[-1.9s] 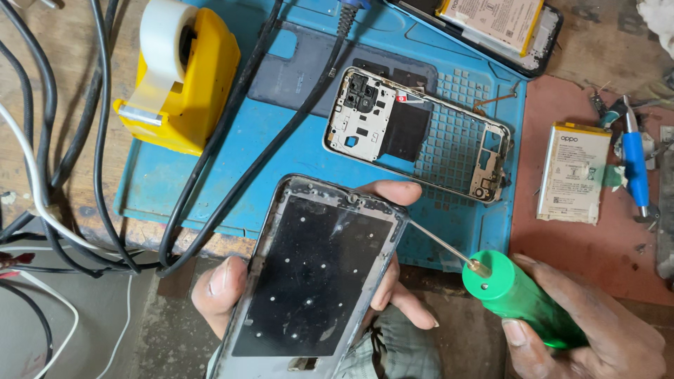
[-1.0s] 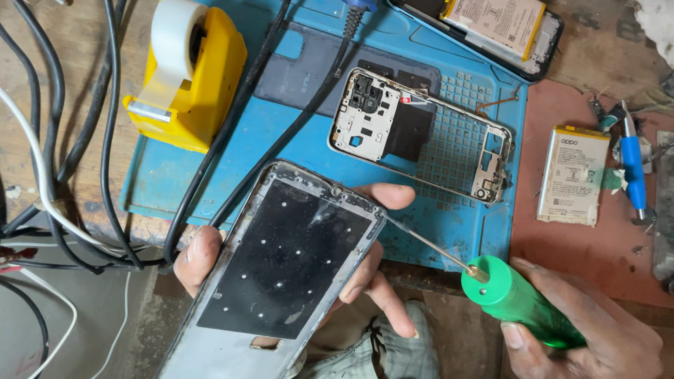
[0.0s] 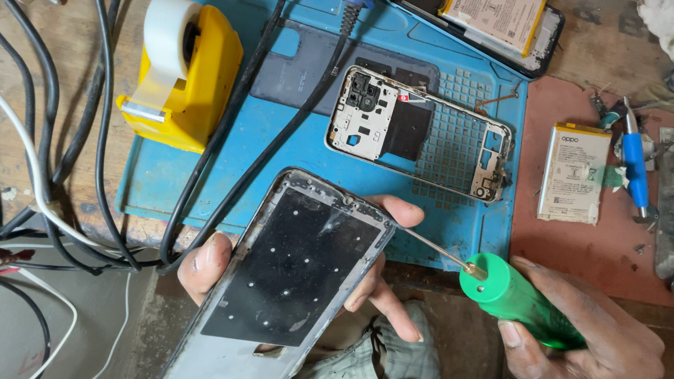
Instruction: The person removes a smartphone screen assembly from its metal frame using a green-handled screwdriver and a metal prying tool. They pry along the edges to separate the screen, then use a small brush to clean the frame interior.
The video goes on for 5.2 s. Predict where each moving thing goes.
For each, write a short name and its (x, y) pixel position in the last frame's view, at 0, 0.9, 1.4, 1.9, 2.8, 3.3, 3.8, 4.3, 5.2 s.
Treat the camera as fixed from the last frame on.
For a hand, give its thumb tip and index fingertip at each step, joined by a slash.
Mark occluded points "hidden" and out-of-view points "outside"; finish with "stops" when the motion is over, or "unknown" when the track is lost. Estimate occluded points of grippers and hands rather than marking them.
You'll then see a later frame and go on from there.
gray phone frame with black pad: (263, 313) (258, 315) (293, 326) (325, 317) (284, 169) (232, 189) (221, 192) (231, 223) (285, 255)
green-handled screwdriver tool: (511, 295) (511, 294) (513, 297) (569, 273) (553, 260) (513, 308) (514, 303) (519, 296) (525, 293)
left hand: (208, 238)/(395, 204) (185, 234)/(382, 193) (267, 235)/(408, 196) (366, 228)/(449, 225) (192, 245)/(338, 105) (157, 282)/(308, 121) (160, 303)/(302, 140) (334, 269)/(330, 131) (442, 239)/(374, 170)
right hand: (509, 315)/(528, 264) (512, 315)/(531, 265) (519, 323)/(539, 271) (520, 324)/(523, 255) (539, 278)/(528, 224) (514, 324)/(529, 276) (516, 322)/(529, 268) (519, 320)/(535, 264) (520, 315)/(539, 263)

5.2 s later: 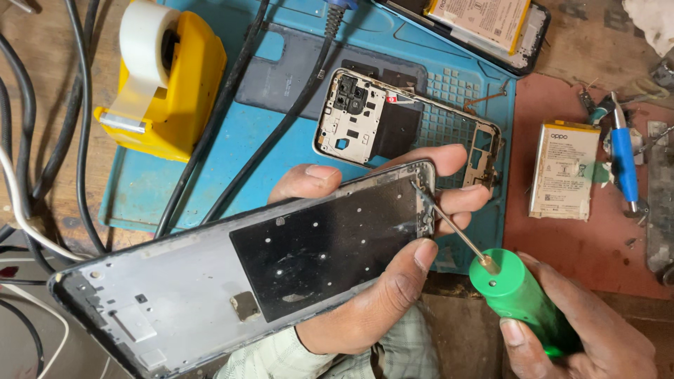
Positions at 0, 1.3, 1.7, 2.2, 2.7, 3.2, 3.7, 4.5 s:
gray phone frame with black pad: (255, 274) (249, 281) (240, 291) (251, 308) (218, 224) (203, 188) (232, 192) (277, 203)
green-handled screwdriver tool: (516, 294) (521, 293) (514, 296) (514, 292) (505, 297) (501, 299) (501, 301) (506, 301)
left hand: (421, 248)/(343, 182) (410, 246)/(344, 185) (407, 245)/(338, 181) (407, 241)/(338, 208) (322, 270)/(329, 139) (183, 261)/(322, 145) (212, 269)/(352, 160) (276, 294)/(377, 172)
right hand: (512, 316)/(530, 263) (517, 317)/(531, 264) (512, 317)/(530, 266) (515, 314)/(532, 263) (500, 318)/(521, 265) (493, 315)/(512, 264) (494, 318)/(512, 266) (496, 318)/(519, 267)

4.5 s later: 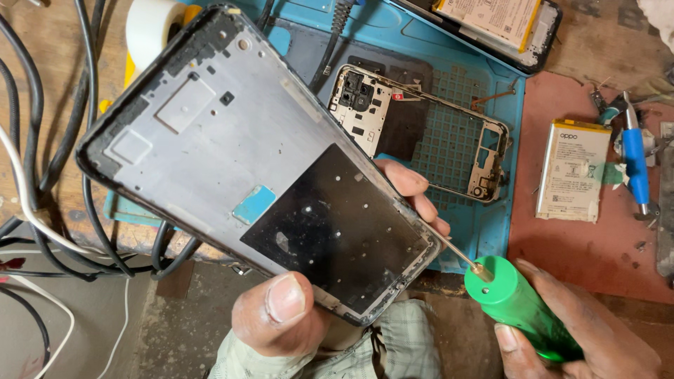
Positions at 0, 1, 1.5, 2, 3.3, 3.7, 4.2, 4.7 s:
gray phone frame with black pad: (288, 192) (324, 195) (340, 205) (274, 199) (310, 202) (335, 210) (362, 233) (366, 232)
left hand: (289, 277)/(387, 164) (348, 285)/(418, 186) (353, 284)/(430, 173) (328, 265)/(372, 131) (351, 289)/(406, 167) (393, 304)/(424, 181) (418, 332)/(435, 202) (393, 358)/(416, 192)
right hand: (503, 317)/(527, 266) (505, 319)/(533, 268) (517, 317)/(539, 266) (502, 318)/(525, 264) (505, 320)/(528, 267) (507, 320)/(534, 269) (517, 321)/(538, 271) (516, 320)/(533, 268)

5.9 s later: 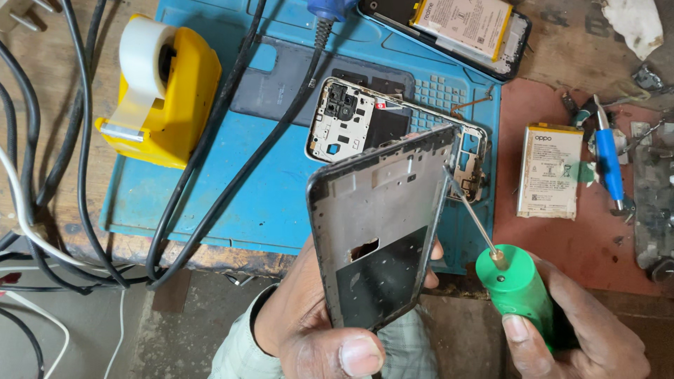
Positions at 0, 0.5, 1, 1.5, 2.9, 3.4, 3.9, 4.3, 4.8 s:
gray phone frame with black pad: (381, 242) (388, 244) (393, 248) (387, 257) (281, 278) (292, 282) (304, 287) (306, 291) (318, 295)
green-handled screwdriver tool: (517, 288) (521, 285) (526, 284) (536, 280) (506, 293) stops
left hand: (371, 349)/(409, 214) (378, 341)/(417, 220) (375, 352)/(426, 250) (285, 272)/(420, 205) (201, 220)/(416, 205) (230, 222)/(425, 218) (263, 237)/(431, 231) (277, 247)/(438, 236) (288, 260)/(440, 243)
right hand: (516, 308)/(527, 261) (521, 305)/(536, 257) (521, 304)/(537, 256) (533, 302)/(544, 256) (500, 310)/(522, 263) (499, 310)/(523, 265) (497, 310)/(521, 265) stops

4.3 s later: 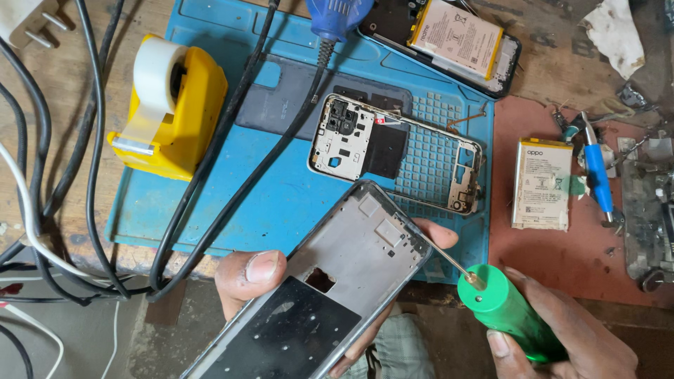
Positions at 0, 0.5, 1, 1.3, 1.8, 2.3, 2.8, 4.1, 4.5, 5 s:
gray phone frame with black pad: (321, 300) (332, 304) (349, 311) (352, 314) (359, 315) (367, 319) (373, 321) (361, 314) (366, 315) (356, 310)
left hand: (298, 257)/(444, 248) (308, 269)/(446, 255) (320, 277)/(441, 258) (321, 265)/(434, 239) (334, 260)/(428, 218) (338, 277)/(444, 236) (349, 282)/(450, 236) (337, 285)/(439, 228) (335, 280)/(436, 220) (314, 287)/(425, 213)

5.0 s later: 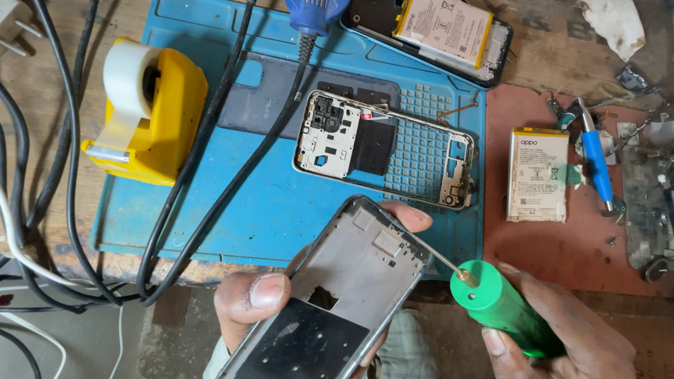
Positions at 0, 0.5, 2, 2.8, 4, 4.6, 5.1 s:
gray phone frame with black pad: (326, 316) (313, 310) (301, 309) (296, 305) (290, 303) (293, 306) (343, 305)
left hand: (270, 298)/(404, 210) (248, 294)/(393, 203) (228, 287)/(376, 193) (217, 297)/(376, 186) (198, 311)/(368, 171) (227, 307)/(374, 173) (273, 320)/(325, 197)

